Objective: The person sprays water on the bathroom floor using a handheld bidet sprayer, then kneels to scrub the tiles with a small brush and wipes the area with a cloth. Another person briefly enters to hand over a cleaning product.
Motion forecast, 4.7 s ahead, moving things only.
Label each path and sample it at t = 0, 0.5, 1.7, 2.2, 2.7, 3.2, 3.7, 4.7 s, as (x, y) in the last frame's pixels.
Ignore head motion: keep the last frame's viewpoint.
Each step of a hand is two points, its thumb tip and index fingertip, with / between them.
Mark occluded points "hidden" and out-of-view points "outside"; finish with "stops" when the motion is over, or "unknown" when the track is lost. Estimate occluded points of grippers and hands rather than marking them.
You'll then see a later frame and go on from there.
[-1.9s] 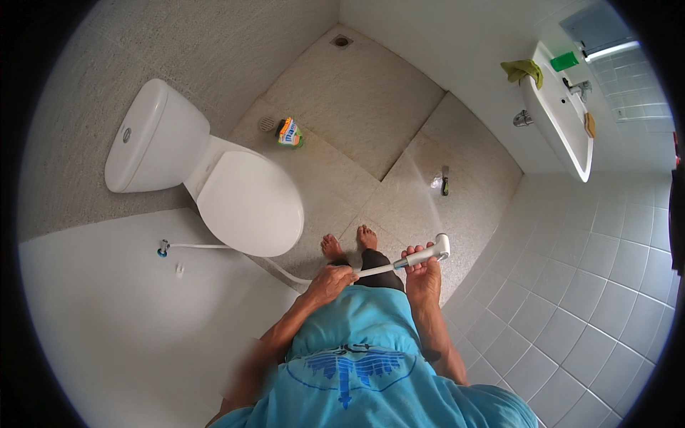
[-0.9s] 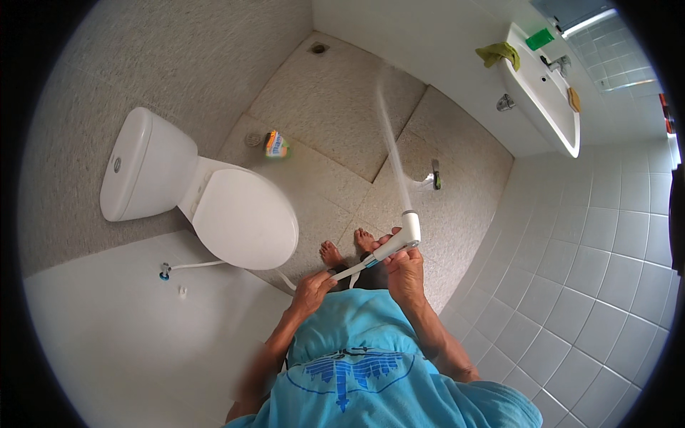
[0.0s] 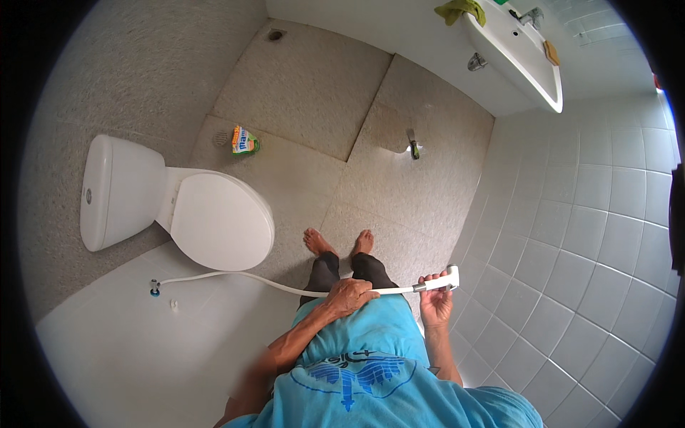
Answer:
white handheld bidet sprayer: (440, 282) (435, 271) (334, 217) (332, 211) (322, 187) (319, 177) (316, 169) (308, 177)
left hand: (377, 294)/(364, 295) (376, 289)/(364, 290) (335, 251)/(330, 261) (327, 237)/(323, 248) (317, 210)/(313, 221) (315, 201)/(311, 210) (312, 192)/(309, 203) (306, 202)/(304, 212)
right hand: (450, 295)/(444, 273) (442, 279)/(433, 263) (454, 183)/(453, 169) (532, 79)/(531, 73) (534, 84)/(529, 80) stops

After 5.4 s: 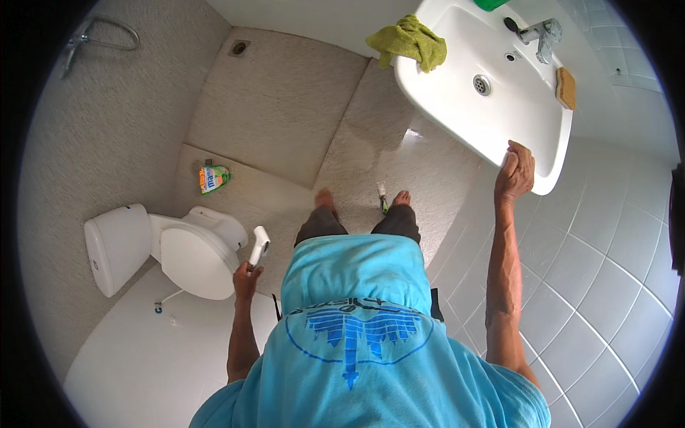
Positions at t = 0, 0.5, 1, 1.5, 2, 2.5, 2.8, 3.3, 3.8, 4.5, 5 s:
white handheld bidet sprayer: (259, 246) (246, 252) (270, 237) (261, 237) (255, 235) (265, 225) (267, 223) (264, 230) (266, 228) (255, 243) (256, 237)
left hand: (261, 270)/(253, 272) (252, 268)/(247, 271) (271, 253)/(265, 255) (264, 250)/(259, 251) (259, 248)/(255, 248) (266, 238)/(261, 241) (266, 237)/(261, 240) (265, 242)/(260, 244) (265, 241)/(261, 243) (257, 253)/(253, 253) (257, 249)/(252, 248)

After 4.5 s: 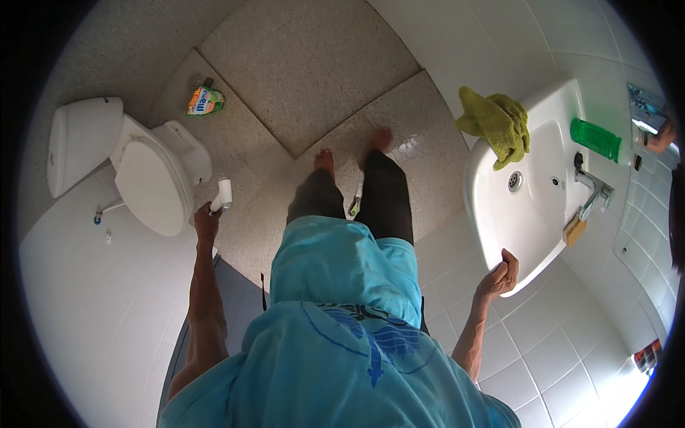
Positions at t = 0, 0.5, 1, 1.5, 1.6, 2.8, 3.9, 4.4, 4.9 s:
white handheld bidet sprayer: (222, 197) (225, 191) (222, 194) (227, 200) (229, 198) (230, 186) (242, 181) (237, 202) (232, 192)
left hand: (219, 208)/(215, 207) (221, 204)/(216, 201) (219, 208)/(213, 207) (224, 209)/(217, 208) (226, 208)/(219, 207) (226, 196)/(220, 196) (235, 192)/(229, 191) (232, 209)/(226, 208) (229, 202)/(223, 200)
right hand: (506, 264)/(503, 253) (507, 265)/(505, 253) (507, 264)/(505, 252) (484, 241)/(495, 221) (483, 242)/(496, 222) (474, 245)/(497, 224) (475, 243)/(499, 221) stops

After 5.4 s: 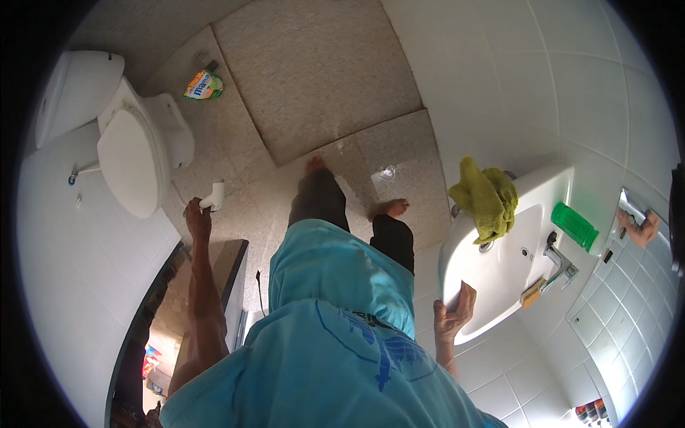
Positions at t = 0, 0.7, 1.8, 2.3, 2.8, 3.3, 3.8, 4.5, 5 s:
white handheld bidet sprayer: (213, 198) (202, 200) (200, 190) (211, 192) (215, 195) (223, 197) (217, 196) (219, 205) (212, 205)
right hand: (437, 300)/(461, 279) (435, 300)/(458, 279) (435, 301)/(457, 280) (448, 300)/(461, 279) (493, 257)/(508, 227) (467, 182)/(475, 169) (294, 170)/(295, 164) (463, 174)/(470, 170) (471, 155)/(479, 162)

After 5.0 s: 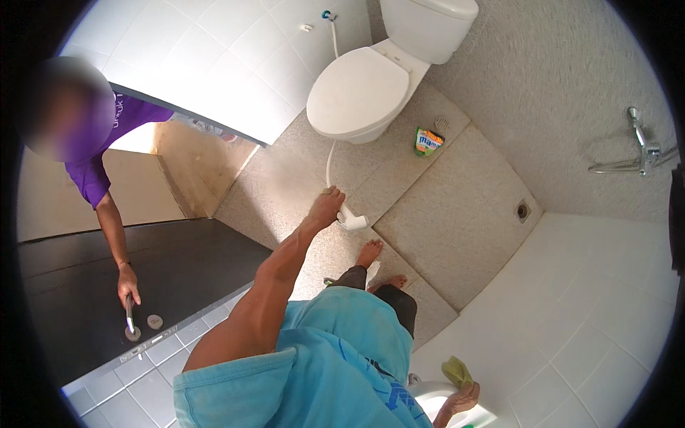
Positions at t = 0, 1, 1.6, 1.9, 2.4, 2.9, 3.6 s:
white handheld bidet sprayer: (349, 218) (338, 210) (331, 211) (328, 210) (325, 186) (338, 186) (300, 178)
olive green cloth: (457, 372) (457, 372) (457, 372) (457, 372) (448, 346) (469, 294) (447, 273)
left hand: (336, 208)/(340, 201) (324, 200)/(328, 193) (319, 199)/(322, 193) (317, 198)/(321, 192) (321, 187)/(323, 183) (325, 185)/(327, 177) (293, 176)/(299, 166)
right hand: (473, 383)/(467, 385) (474, 381)/(468, 383) (474, 381)/(469, 384) (471, 380)/(467, 383) (467, 345)/(469, 343) (481, 286)/(475, 275) (457, 279)/(457, 269)

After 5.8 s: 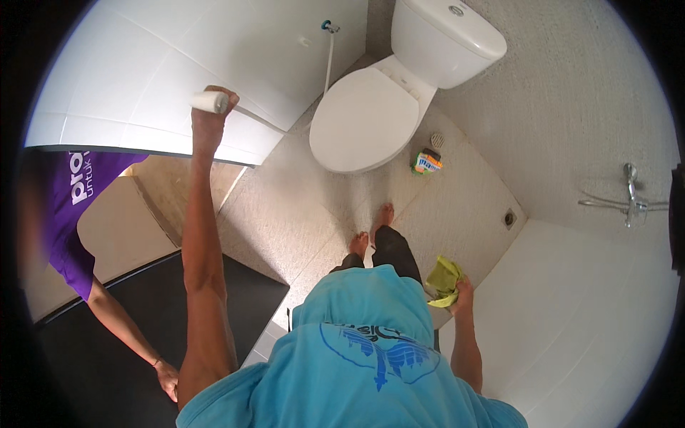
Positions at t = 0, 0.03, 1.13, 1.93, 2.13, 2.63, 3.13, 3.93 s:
white handheld bidet sprayer: (212, 102) (208, 95) (265, 5) (283, 25) (282, 22) (291, 22) (298, 30) (289, 46)
olive green cloth: (444, 281) (445, 281) (452, 229) (444, 169) (426, 133) (403, 153) (413, 170) (417, 187)
left hand: (235, 98)/(233, 98) (232, 90)/(229, 91) (278, 13)/(273, 9) (298, 26)/(293, 24) (298, 24)/(294, 22) (306, 20)/(301, 17) (306, 26)/(303, 21) (303, 45)/(297, 40)
right hand: (457, 280)/(455, 269) (457, 278)/(454, 268) (461, 223)/(456, 217) (457, 164)/(451, 161) (443, 124)/(433, 125) (419, 145)/(409, 143) (428, 165)/(420, 161) (429, 182)/(423, 177)

